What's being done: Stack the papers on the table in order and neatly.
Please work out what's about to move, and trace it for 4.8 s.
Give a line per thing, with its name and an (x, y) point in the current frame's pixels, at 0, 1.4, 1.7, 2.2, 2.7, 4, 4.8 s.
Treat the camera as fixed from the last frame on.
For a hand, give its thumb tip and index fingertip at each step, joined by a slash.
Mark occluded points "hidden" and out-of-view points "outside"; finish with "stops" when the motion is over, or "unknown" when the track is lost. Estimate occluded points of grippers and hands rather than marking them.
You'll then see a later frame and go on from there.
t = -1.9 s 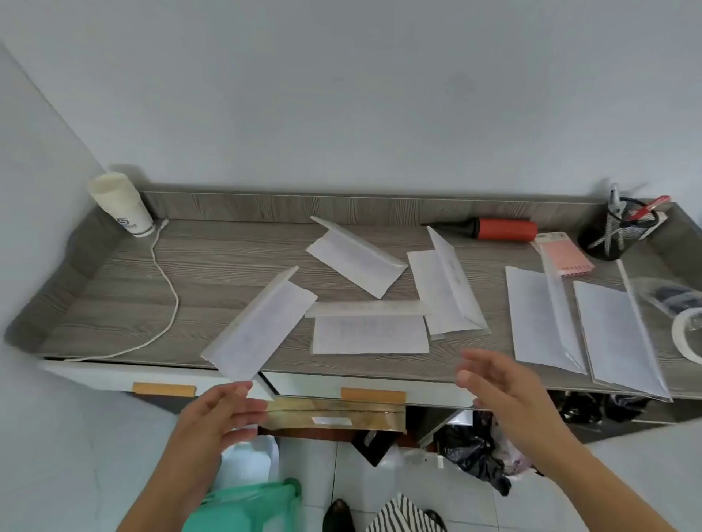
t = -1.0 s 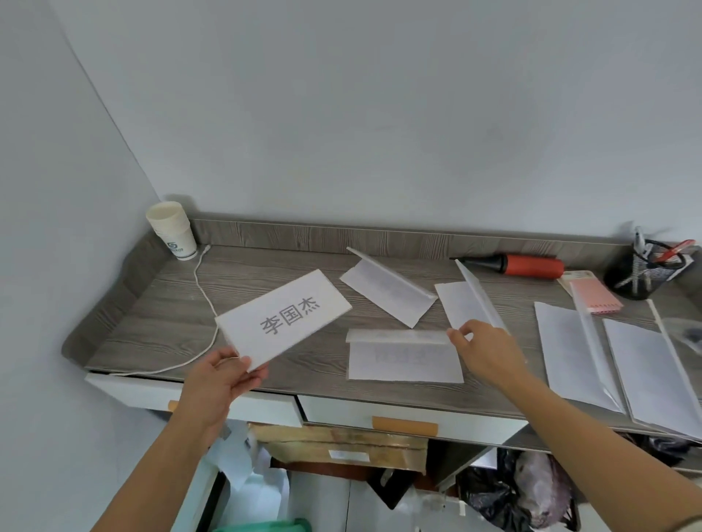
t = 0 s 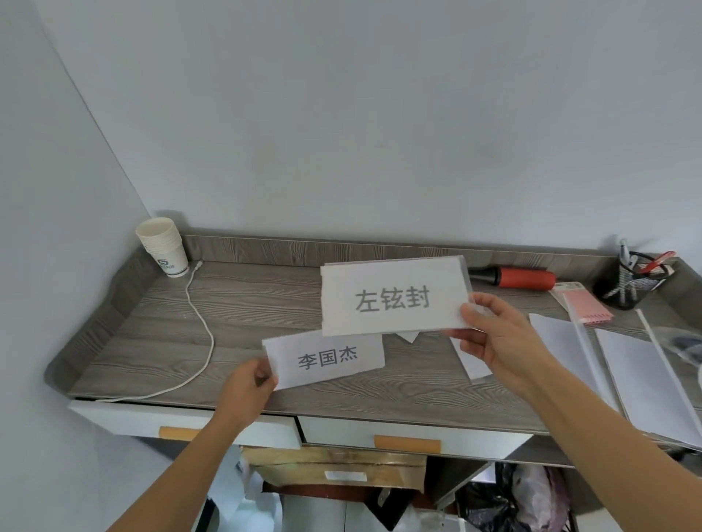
folded name card 左铉封: (395, 296) (319, 358) (325, 356) (331, 354) hidden hidden hidden
folded name card 余世芬: (408, 336) (408, 336) (385, 294) (344, 275) (335, 343) (381, 345) (381, 345)
folded name card 李杰: (474, 360) (474, 360) (474, 360) (474, 360) (474, 360) (429, 272) (345, 326)
left hand: (274, 380)/(273, 374) (269, 353)/(257, 336) (275, 355)/(264, 333) (238, 335)/(250, 327) (267, 369)/(266, 364) (308, 263)/(325, 278) (299, 334)/(287, 343)
right hand: (460, 307)/(463, 299) (413, 316)/(410, 328) (421, 305)/(416, 309) (390, 290)/(384, 288) (384, 339)/(384, 339) (468, 280)/(452, 265) (393, 325)/(400, 275)

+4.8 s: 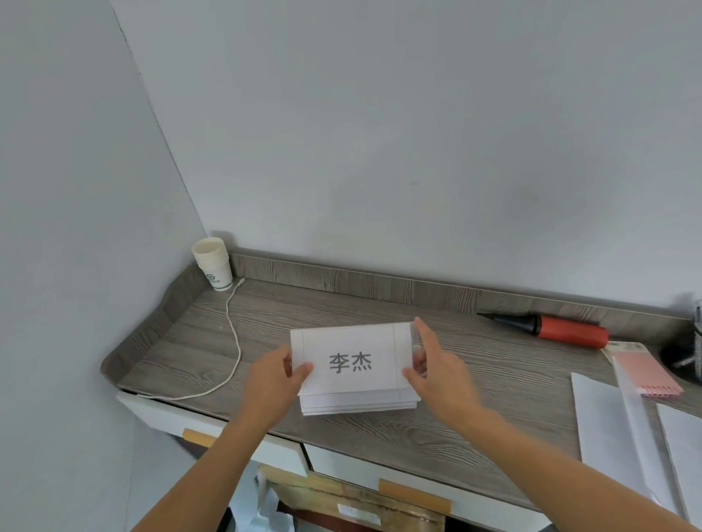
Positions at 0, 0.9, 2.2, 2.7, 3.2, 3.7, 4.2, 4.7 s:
folded name card 李杰: (353, 360) (439, 390) (435, 400) (435, 400) hidden hidden hidden hidden
folded name card 张春源: (620, 433) (620, 433) (637, 364) (513, 349) (463, 387) (475, 389) stops
folded name card 左亮平: (684, 455) (684, 455) (684, 455) (684, 455) (684, 455) (691, 471) (630, 402) (504, 323)
left hand: (309, 361)/(297, 368) (392, 365)/(395, 351) (551, 329)/(563, 329) (436, 331)/(444, 330) (406, 375)/(395, 367) (448, 356)/(430, 344) (450, 354)/(430, 339) (487, 298)/(500, 302)
right hand: (403, 366)/(416, 314) (480, 410)/(510, 371) outside/(690, 384) (592, 354)/(567, 338) (514, 384)/(504, 358) (681, 436)/outside outside/(694, 387) (571, 352)/(554, 318)

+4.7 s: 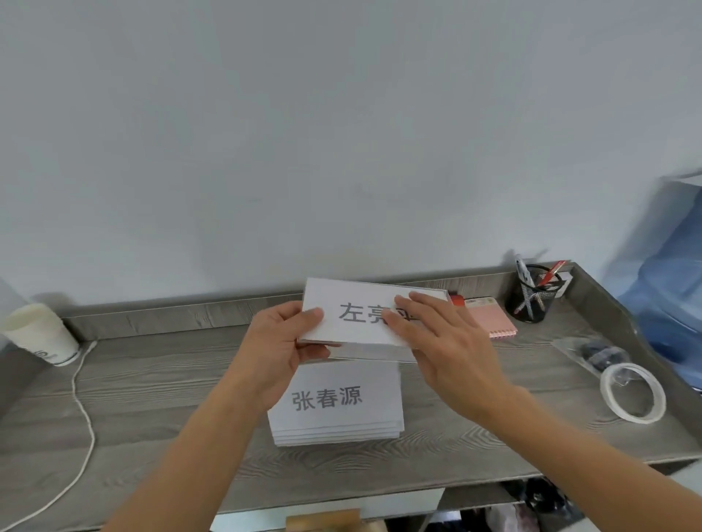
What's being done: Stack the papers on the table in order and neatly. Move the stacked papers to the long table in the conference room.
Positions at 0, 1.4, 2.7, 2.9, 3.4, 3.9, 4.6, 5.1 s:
folded name card 左亮平: (373, 317) (352, 392) hidden hidden hidden hidden hidden hidden
left hand: (320, 308)/(334, 309) (300, 353)/(305, 350) unknown
right hand: (410, 338)/(389, 310) (385, 380)/(402, 363) unknown

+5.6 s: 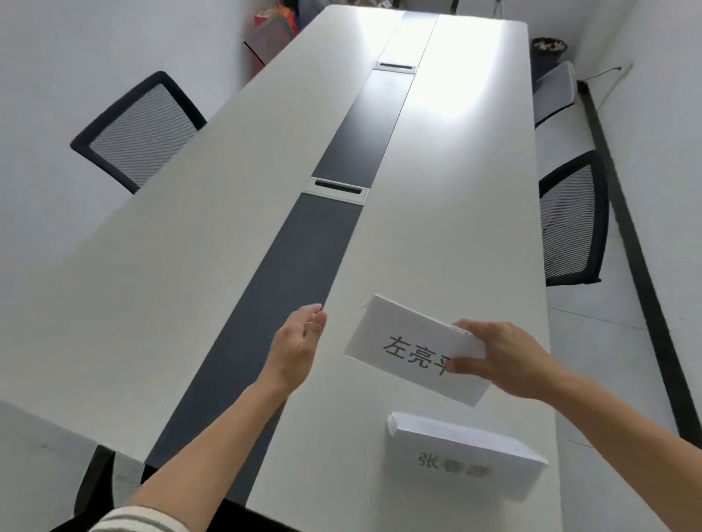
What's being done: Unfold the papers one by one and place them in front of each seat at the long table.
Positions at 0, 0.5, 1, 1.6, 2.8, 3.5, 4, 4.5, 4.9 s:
folded name card 李杰: hidden hidden hidden hidden (488, 500) (483, 467) outside outside outside
folded name card 张春源: (463, 457) (463, 457) (463, 457) (463, 457) (429, 410) (297, 498) outside outside outside
folded name card 左亮平: (419, 350) (312, 269) (296, 267) (298, 261) stops
left hand: (323, 310)/(324, 303) (267, 336)/(251, 324) (268, 336)/(253, 322) (273, 335)/(258, 317) (403, 446)/(411, 423) outside outside unknown
right hand: (444, 365)/(439, 340) (318, 267)/(322, 257) (311, 265)/(308, 235) (327, 268)/(328, 238) (529, 404)/(504, 396) (519, 470)/(513, 436) (364, 510)/(346, 517) outside outside

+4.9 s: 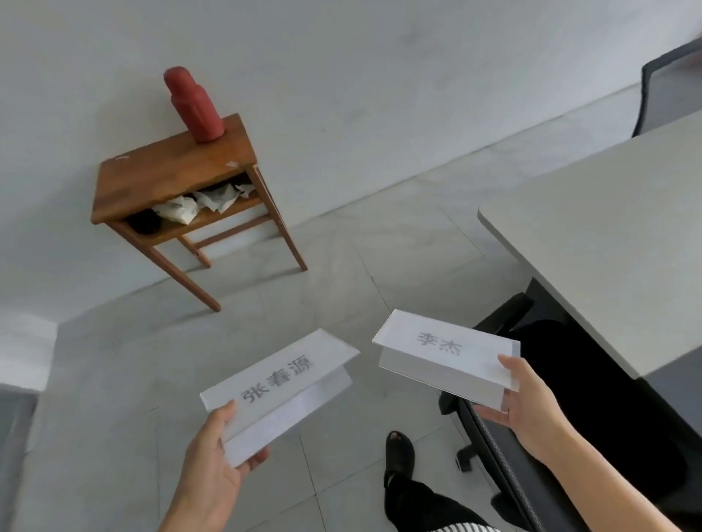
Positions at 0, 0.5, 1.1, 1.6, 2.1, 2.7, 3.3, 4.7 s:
folded name card 李杰: (448, 353) (370, 183) (435, 76) (523, 2) outside outside outside outside
folded name card 张春源: (280, 389) (270, 213) (365, 71) (455, 9) outside outside outside outside
left hand: (236, 403)/(250, 395) (244, 207)/(250, 213) (345, 62)/(347, 68) (441, 0)/(443, 8) outside outside outside outside
right hand: (499, 361)/(491, 358) (408, 190)/(404, 193) (462, 102)/(459, 108) (546, 29)/(543, 33) outside/(650, 0) outside outside outside

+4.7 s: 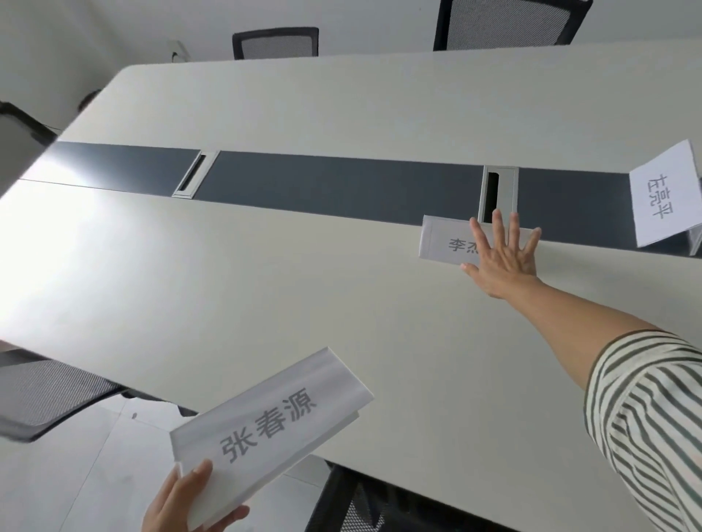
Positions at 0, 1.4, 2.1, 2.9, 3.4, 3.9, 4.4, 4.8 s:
folded name card 张春源: (270, 430) outside outside outside (61, 230) (54, 209) (82, 191) (61, 191)
left hand: (209, 458)/(226, 452) outside outside outside (29, 301)/(36, 287) stops
right hand: (463, 263)/(478, 219) outside outside outside (113, 239)/(126, 226) (104, 233)/(108, 201) (121, 211)/(130, 179) (106, 198)/(117, 189)

